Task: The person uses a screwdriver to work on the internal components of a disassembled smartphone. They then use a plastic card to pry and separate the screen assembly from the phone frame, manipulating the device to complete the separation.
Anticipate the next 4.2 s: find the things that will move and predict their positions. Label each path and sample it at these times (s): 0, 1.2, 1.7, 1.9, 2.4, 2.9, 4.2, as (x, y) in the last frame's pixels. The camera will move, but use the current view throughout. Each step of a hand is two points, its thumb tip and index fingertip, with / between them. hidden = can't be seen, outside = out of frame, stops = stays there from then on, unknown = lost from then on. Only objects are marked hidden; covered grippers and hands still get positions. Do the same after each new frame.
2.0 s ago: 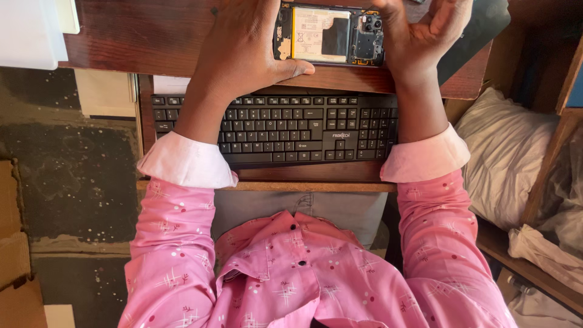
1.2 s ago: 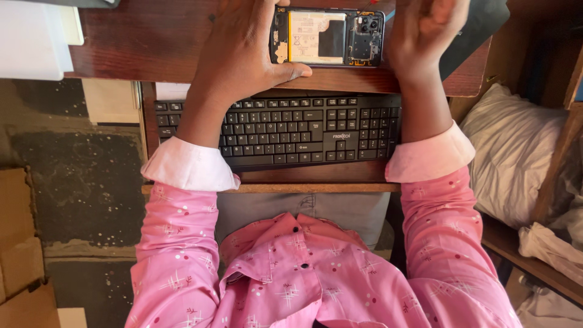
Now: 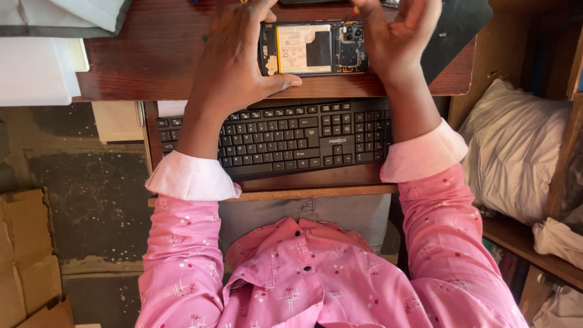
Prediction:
left hand: (298, 85)/outside (294, 85)/(269, 7) (294, 85)/(268, 14) (294, 84)/(268, 17) (291, 83)/(268, 7) (289, 83)/outside (292, 83)/(276, 1)

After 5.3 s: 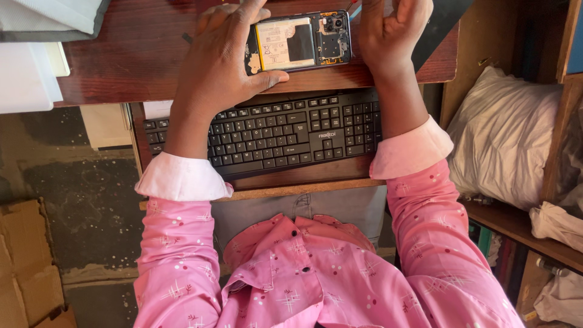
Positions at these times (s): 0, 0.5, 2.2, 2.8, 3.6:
left hand: (281, 80)/outside (282, 79)/outside (284, 75)/(261, 3) (284, 74)/(264, 12) (283, 74)/(260, 13)
right hand: outside outside outside/(383, 11) outside/(383, 23) unknown

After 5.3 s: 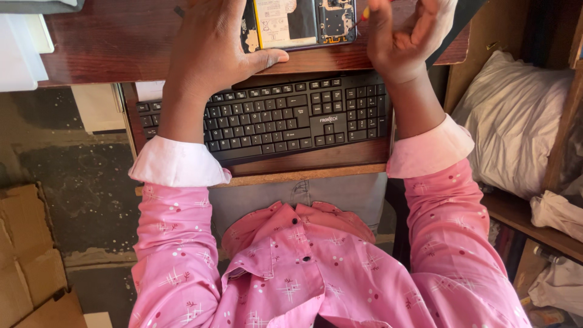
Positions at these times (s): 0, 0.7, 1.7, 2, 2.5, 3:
red and yellow screwdriver: hidden (388, 2) (376, 9) (374, 7) (363, 10) (357, 2)

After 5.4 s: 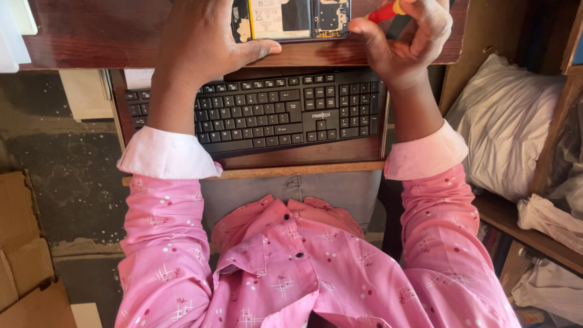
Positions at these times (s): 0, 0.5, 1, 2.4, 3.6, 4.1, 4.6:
red and yellow screwdriver: (384, 12) (388, 7) (373, 26) (380, 17) (368, 24) (364, 23) (360, 26)
right hand: (350, 29)/(407, 2) (381, 22)/outside (367, 45)/(402, 17) (386, 30)/(414, 6) (367, 35)/(392, 13) (363, 34)/(389, 10) (336, 41)/(378, 18)

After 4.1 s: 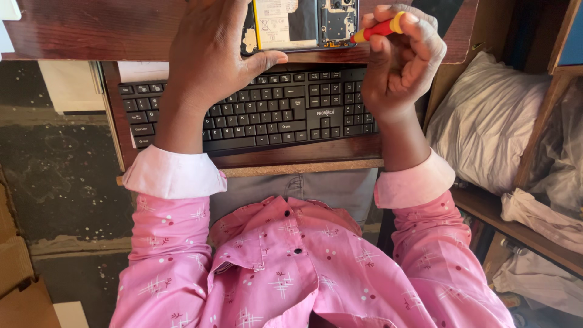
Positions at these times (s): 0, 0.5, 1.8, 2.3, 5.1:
right hand: (376, 41)/(408, 19) (349, 47)/(399, 27) (380, 37)/(415, 11) (376, 41)/(416, 15) unknown

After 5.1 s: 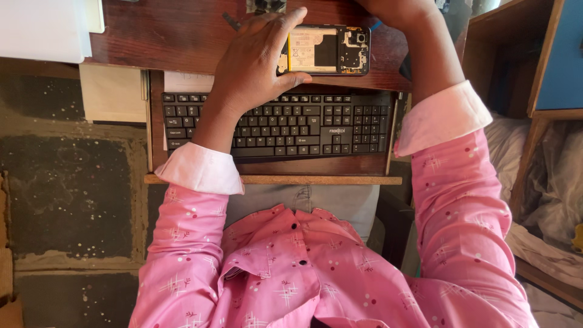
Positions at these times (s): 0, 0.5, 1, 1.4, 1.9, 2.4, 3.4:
red and yellow screwdriver: hidden hidden hidden (404, 62) (398, 43) (400, 53) (395, 53)
round metal magnet: hidden hidden hidden (378, 62) (372, 46) (375, 55) (370, 55)
left hand: (308, 80)/(300, 10) (307, 79)/(299, 10) (306, 77)/(298, 12) (307, 76)/(295, 16) (307, 77)/(294, 15) (306, 77)/(292, 17) (304, 78)/(288, 25)

